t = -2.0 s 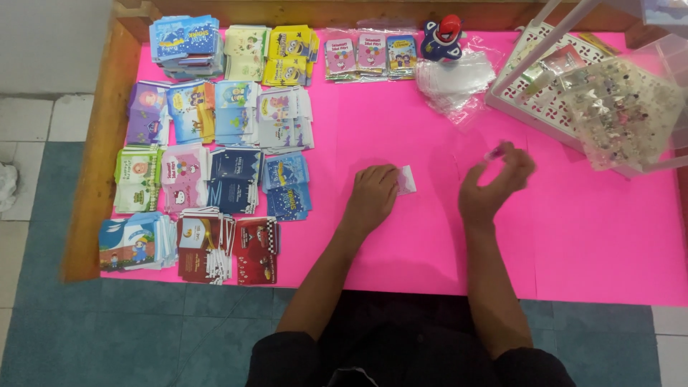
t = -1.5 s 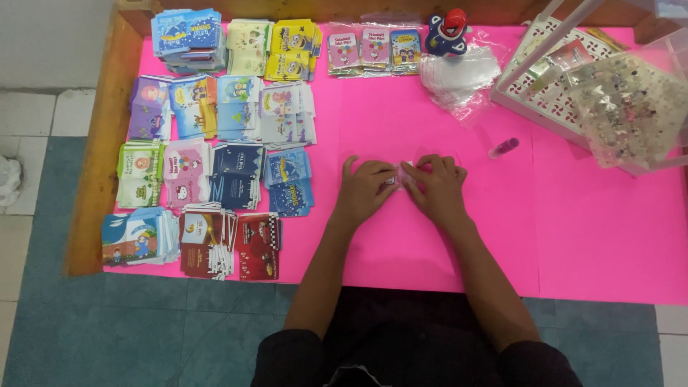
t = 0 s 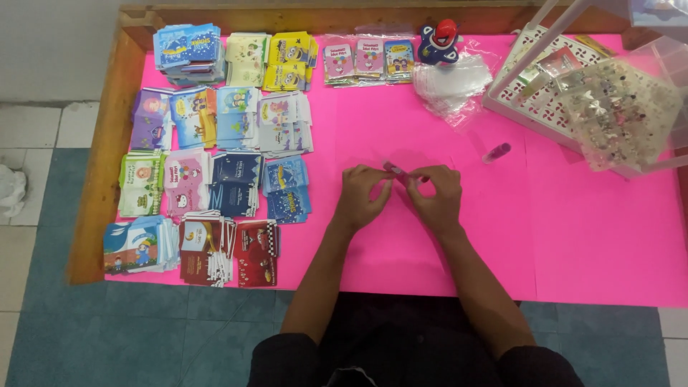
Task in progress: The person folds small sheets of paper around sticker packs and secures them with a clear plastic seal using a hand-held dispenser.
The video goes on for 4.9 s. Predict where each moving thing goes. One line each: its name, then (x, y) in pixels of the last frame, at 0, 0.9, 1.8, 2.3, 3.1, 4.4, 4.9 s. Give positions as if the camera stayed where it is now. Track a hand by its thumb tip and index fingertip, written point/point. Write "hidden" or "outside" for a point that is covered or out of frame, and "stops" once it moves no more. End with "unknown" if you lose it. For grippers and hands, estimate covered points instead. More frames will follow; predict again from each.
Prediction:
pink Hello Kitty paper envelope: (398, 173) (387, 171) (382, 167) (385, 175) (400, 177) (388, 203) (419, 168)
clear plastic sleeve: hidden hidden hidden (382, 159) (387, 162) (380, 174) (390, 181)
left hand: (390, 183)/(395, 182) (384, 176)/(383, 179) (380, 172)/(379, 177) (384, 176)/(384, 179) (374, 170)/(390, 171) (373, 165)/(386, 169) (390, 176)/(395, 176)
right hand: (411, 178)/(411, 176) (410, 164)/(406, 160) (454, 87)/(453, 81) (401, 165)/(393, 158) (408, 177)/(409, 175) (394, 203)/(396, 200) (430, 169)/(433, 170)

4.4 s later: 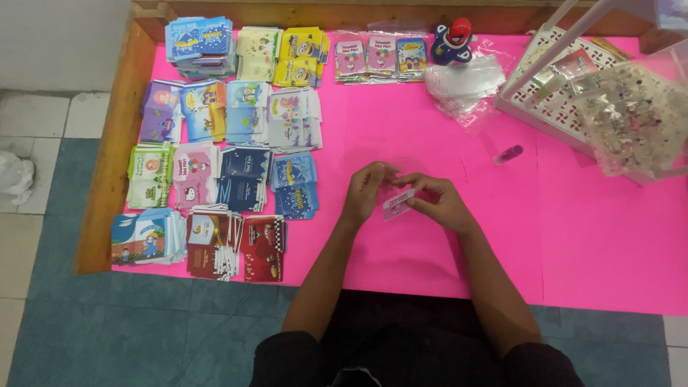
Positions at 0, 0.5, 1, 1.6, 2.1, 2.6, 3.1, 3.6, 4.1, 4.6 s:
pink Hello Kitty paper envelope: (399, 203) (432, 169) (423, 164) (410, 184) (402, 182) (392, 159) (415, 48) (405, 53) stops
clear plastic sleeve: (392, 174) (402, 182) (406, 187) (407, 187) (403, 177) (390, 152) (417, 41) (405, 48) stops
left hand: (384, 165)/(397, 169) (401, 176)/(405, 176) (406, 181)/(409, 182) (409, 181)/(411, 182) (399, 178)/(397, 162) (378, 161)/(376, 153) (378, 159)/(382, 155) (379, 160)/(383, 156) (385, 161)/(387, 157) (389, 175)/(393, 162)
right hand: (404, 203)/(406, 200) (441, 170)/(444, 171) (425, 168)/(429, 174) (423, 172)/(424, 161) (413, 182)/(415, 172) (404, 178)/(405, 172) (416, 61)/(417, 59) (397, 81)/(400, 70) (398, 104)/(399, 84) (406, 175)/(402, 167)

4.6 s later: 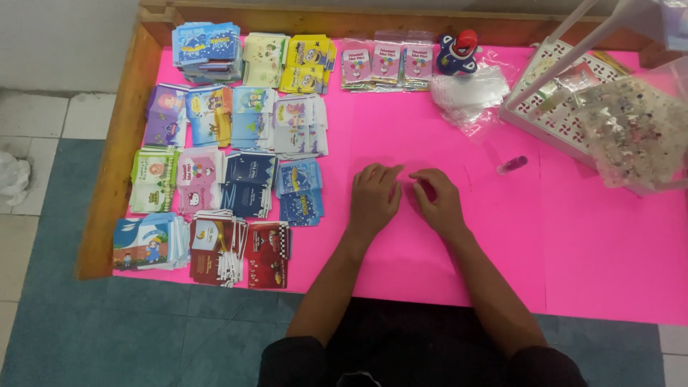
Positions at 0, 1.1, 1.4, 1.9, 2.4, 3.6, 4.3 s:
pink Hello Kitty paper envelope: (199, 182) (198, 176) (183, 176) (312, 137) (407, 165) (406, 166) (416, 178)
left hand: (398, 183)/(402, 170) (210, 183)/(178, 185) (198, 181)/(155, 178) (304, 154)/(301, 155) (409, 195)/(403, 174) (388, 187)/(395, 185) (393, 196)/(401, 197)
right hand: (415, 183)/(411, 175) (407, 189)/(404, 181) (407, 190)/(404, 181) (411, 188)/(411, 169) (420, 184)/(415, 182) (418, 191)/(419, 182) (428, 203)/(419, 182)

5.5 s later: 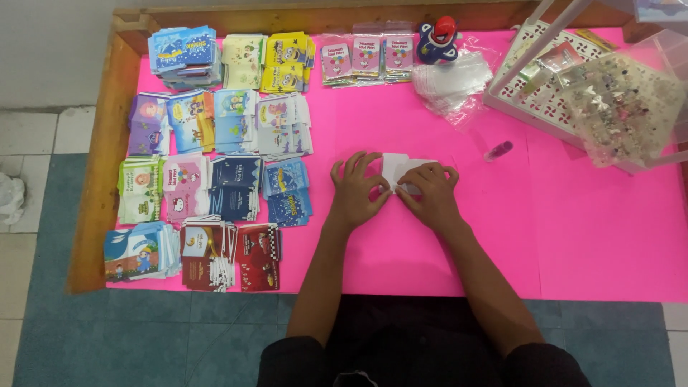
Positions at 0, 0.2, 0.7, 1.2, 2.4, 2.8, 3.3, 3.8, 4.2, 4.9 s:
left hand: (390, 193)/(385, 188) (390, 192)/(381, 157) (390, 191)/(377, 157) (392, 192)/(381, 173) (386, 191)/(381, 170) (386, 191)/(380, 171) (383, 189)/(381, 178) (388, 195)/(386, 160) stops
right hand: (399, 188)/(401, 184) (398, 191)/(401, 183) (399, 190)/(399, 182) (405, 192)/(403, 184) (408, 181)/(430, 158) (414, 178)/(429, 147) (394, 192)/(391, 180) (394, 193)/(390, 182) (396, 192)/(390, 184) (412, 184)/(410, 180)

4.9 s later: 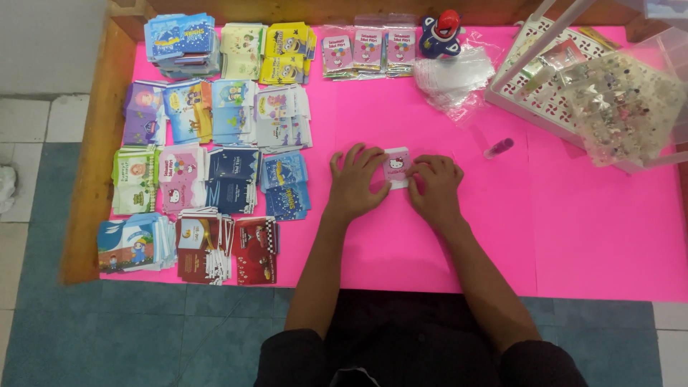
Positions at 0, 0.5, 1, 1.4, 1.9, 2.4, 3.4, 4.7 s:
purple glue stick: (500, 147) (500, 147) (500, 147) (500, 147) (500, 147) (497, 147) (416, 184) (410, 193)
pink Hello Kitty paper envelope: (398, 168) (398, 168) (398, 167) (394, 167) (392, 183) (384, 172) (386, 179) (388, 179)
left hand: (387, 186)/(388, 157) (386, 185)/(387, 157) (386, 188)/(386, 157) (379, 169)/(377, 151) (383, 181)/(383, 170) (374, 168)/(369, 165) (375, 182)/(377, 171) (376, 182)/(376, 171)
right hand: (412, 180)/(410, 175) (414, 185)/(411, 166) (414, 189)/(413, 151) (394, 187)/(401, 169) (411, 179)/(408, 176) (483, 149)/(500, 143) (404, 185)/(410, 173) (398, 198)/(404, 186)

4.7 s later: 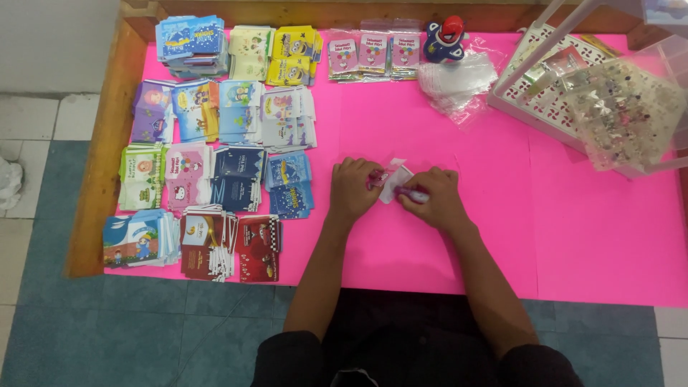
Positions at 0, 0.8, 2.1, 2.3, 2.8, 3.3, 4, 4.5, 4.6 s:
purple glue stick: (413, 195) (510, 150) (512, 155) stops
pink Hello Kitty paper envelope: (391, 181) (397, 171) (406, 182) (406, 183) (395, 164) stops
clear plastic sleeve: hidden hidden hidden hidden hidden hidden (446, 87) (398, 151) (399, 154)
left hand: (380, 183)/(380, 172) (387, 179)/(390, 170) (398, 189)/(401, 186) (399, 188)/(399, 185) (394, 171)/(395, 177) (396, 174)/(390, 178) (395, 175)/(389, 177) (392, 170)/(391, 167) (395, 172)/(392, 167)
right hand: (402, 200)/(407, 188) (500, 155)/(509, 142) (416, 183)/(423, 175) (414, 185)/(419, 177) (401, 190)/(404, 184) (425, 155)/(415, 151) (452, 89)/(455, 88) (422, 156)/(422, 144) (407, 169)/(415, 155)

